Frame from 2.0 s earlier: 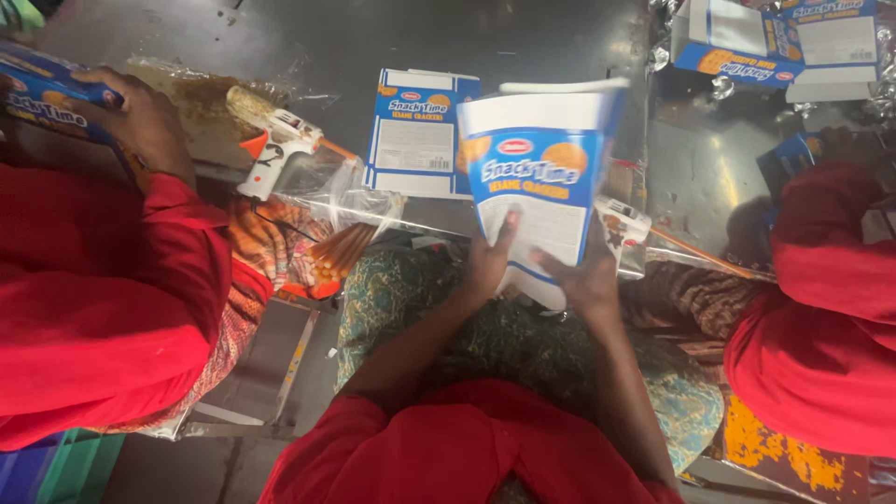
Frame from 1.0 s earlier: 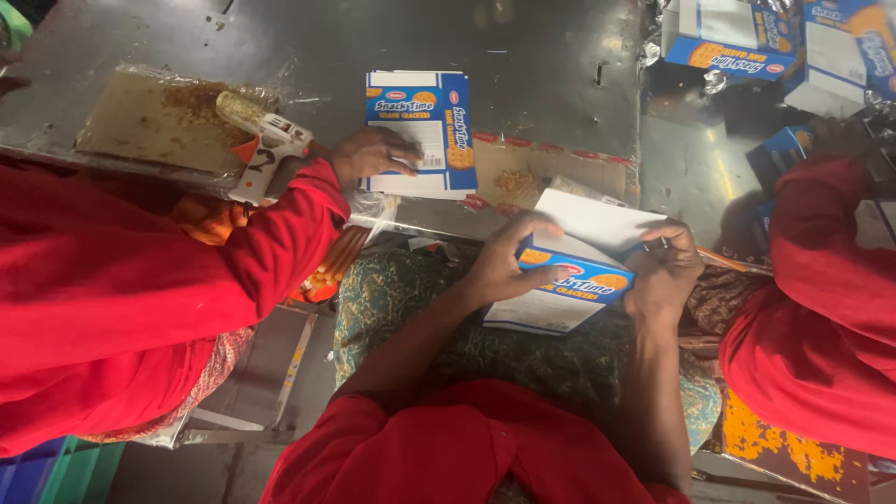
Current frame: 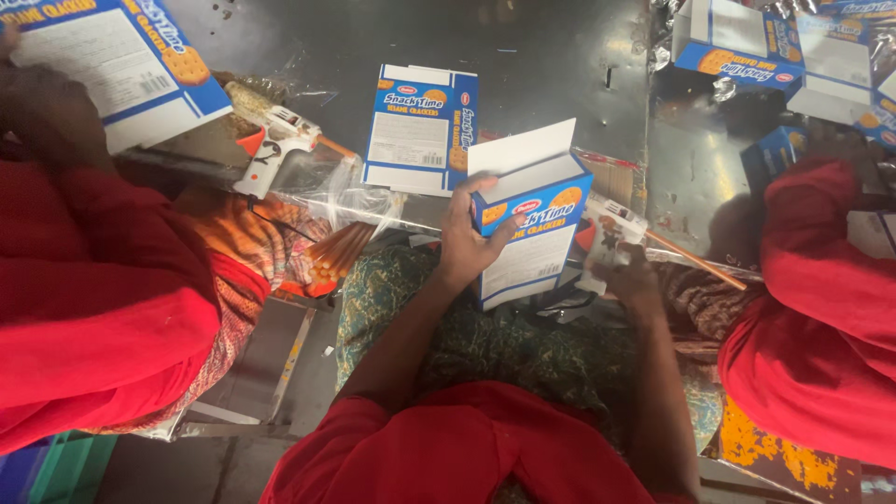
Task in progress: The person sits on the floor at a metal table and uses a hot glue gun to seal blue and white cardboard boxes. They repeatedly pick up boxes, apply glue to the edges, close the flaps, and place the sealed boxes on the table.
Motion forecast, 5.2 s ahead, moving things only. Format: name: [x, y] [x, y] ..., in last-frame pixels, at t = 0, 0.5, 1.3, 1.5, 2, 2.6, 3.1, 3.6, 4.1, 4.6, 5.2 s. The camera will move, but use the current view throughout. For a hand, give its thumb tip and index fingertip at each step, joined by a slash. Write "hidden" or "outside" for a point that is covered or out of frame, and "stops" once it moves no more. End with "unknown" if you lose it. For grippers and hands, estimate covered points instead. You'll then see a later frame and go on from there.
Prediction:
blue and white cracker box: [528, 224] [538, 225] [549, 238] [542, 238] [548, 249] [547, 259] [739, 176] [789, 116] stops
blue and white cracker box: [420, 130] [420, 130] [420, 130] [420, 130] [420, 130] [420, 130] [417, 133] [469, 147] [554, 187] [533, 233] [558, 261]
white hot glue gun: [612, 231] [637, 222] [650, 271] [636, 276] [648, 242] [620, 222] stops
left hand: [520, 220]/[493, 182] [533, 231]/[508, 193] [556, 258]/[533, 218] [554, 257]/[531, 216] [544, 251]/[526, 219] [532, 245]/[543, 235] [486, 191]/[467, 150] [486, 216]/[495, 204] [503, 223]/[504, 223] [505, 196]/[465, 160] [541, 228]/[537, 210]
right hand: [603, 262]/[622, 246] [609, 254]/[608, 217] [596, 291]/[619, 265] [593, 298]/[613, 270] [616, 249]/[625, 234] [586, 252]/[589, 230] [798, 236]/[775, 223] [600, 216]/[574, 205] [567, 238]/[596, 208] [543, 294]/[549, 260] [623, 237]/[626, 224]

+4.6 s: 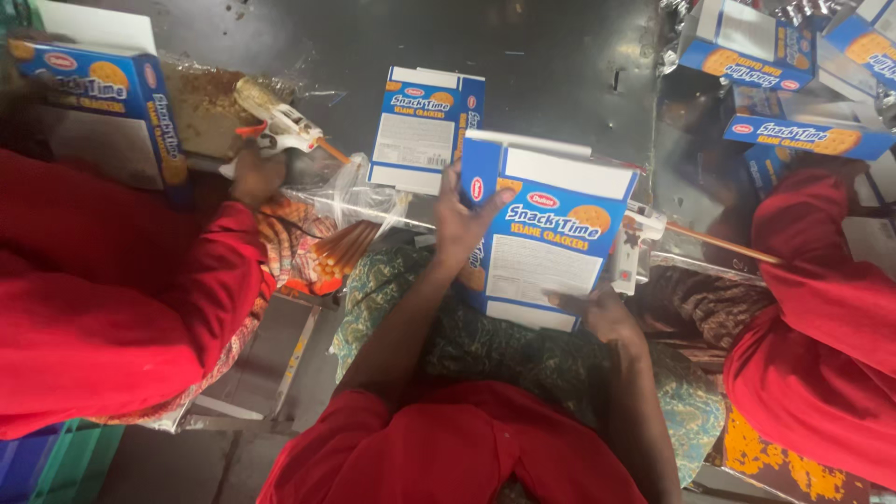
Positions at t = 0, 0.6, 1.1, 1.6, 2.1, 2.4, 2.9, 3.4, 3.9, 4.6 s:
blue and white cracker box: [543, 231] [568, 260] [553, 236] [549, 234] [557, 236] [561, 232] [558, 231] [549, 237] [542, 263] hidden
white hot glue gun: [638, 231] [638, 231] [643, 223] [648, 224] [644, 274] [660, 266] [662, 261] [640, 218] [623, 219] [623, 219]
left hand: [515, 193]/[476, 157] [551, 226]/[548, 208] [552, 228]/[534, 194] [547, 236]/[524, 193] [559, 255]/[537, 214] [558, 261]/[539, 220] [555, 258]/[538, 216] [537, 242]/[520, 216] [531, 240]/[534, 224] [508, 225]/[518, 216]
right hand: [551, 292]/[558, 259] [633, 237]/[637, 225] [622, 251]/[634, 237] [629, 253]/[626, 214] [593, 307]/[610, 273] [598, 293]/[618, 265] [612, 289]/[632, 266] [624, 229]/[640, 231] [591, 248]/[592, 230] [664, 243]/[679, 219]

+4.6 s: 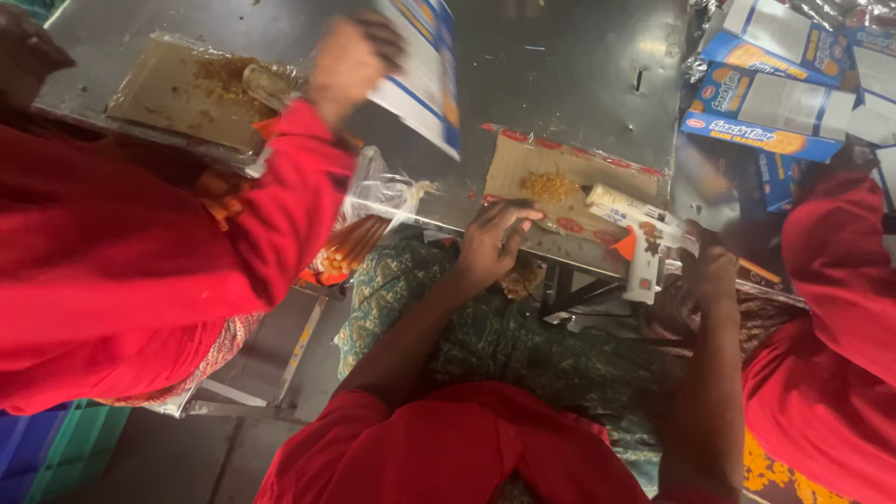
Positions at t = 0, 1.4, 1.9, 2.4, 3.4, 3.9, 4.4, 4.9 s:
left hand: [523, 223]/[534, 214] [519, 247]/[523, 231] [459, 233]/[459, 178] [460, 209]/[460, 174] [428, 174]/[431, 163] [426, 175]/[428, 165] [427, 169]/[432, 155] [428, 171]/[433, 160]
right hand: [678, 248]/[695, 225] [651, 264]/[659, 268] [631, 283]/[642, 248] [622, 267]/[638, 249] [633, 218]/[646, 217] [667, 224]/[659, 230] [666, 224]/[674, 229] [655, 230]/[657, 231]

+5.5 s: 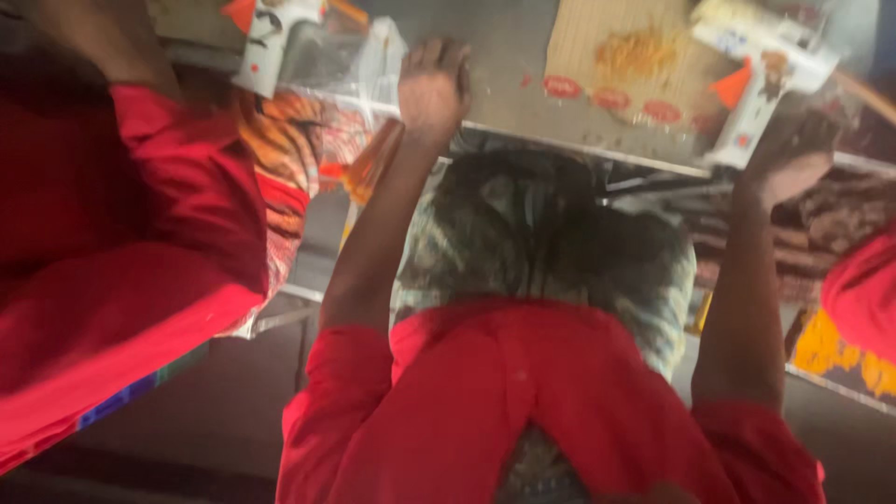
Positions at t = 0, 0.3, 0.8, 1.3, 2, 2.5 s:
left hand: [463, 82]/[463, 60] [466, 88]/[467, 60] [462, 96]/[464, 57] [465, 67]/[475, 31] [477, 56]/[487, 23] outside
right hand: [797, 133]/[816, 121] [792, 133]/[786, 133] [798, 164]/[799, 155] [808, 167]/[821, 150] [794, 150]/[801, 136] [842, 57]/[859, 37]

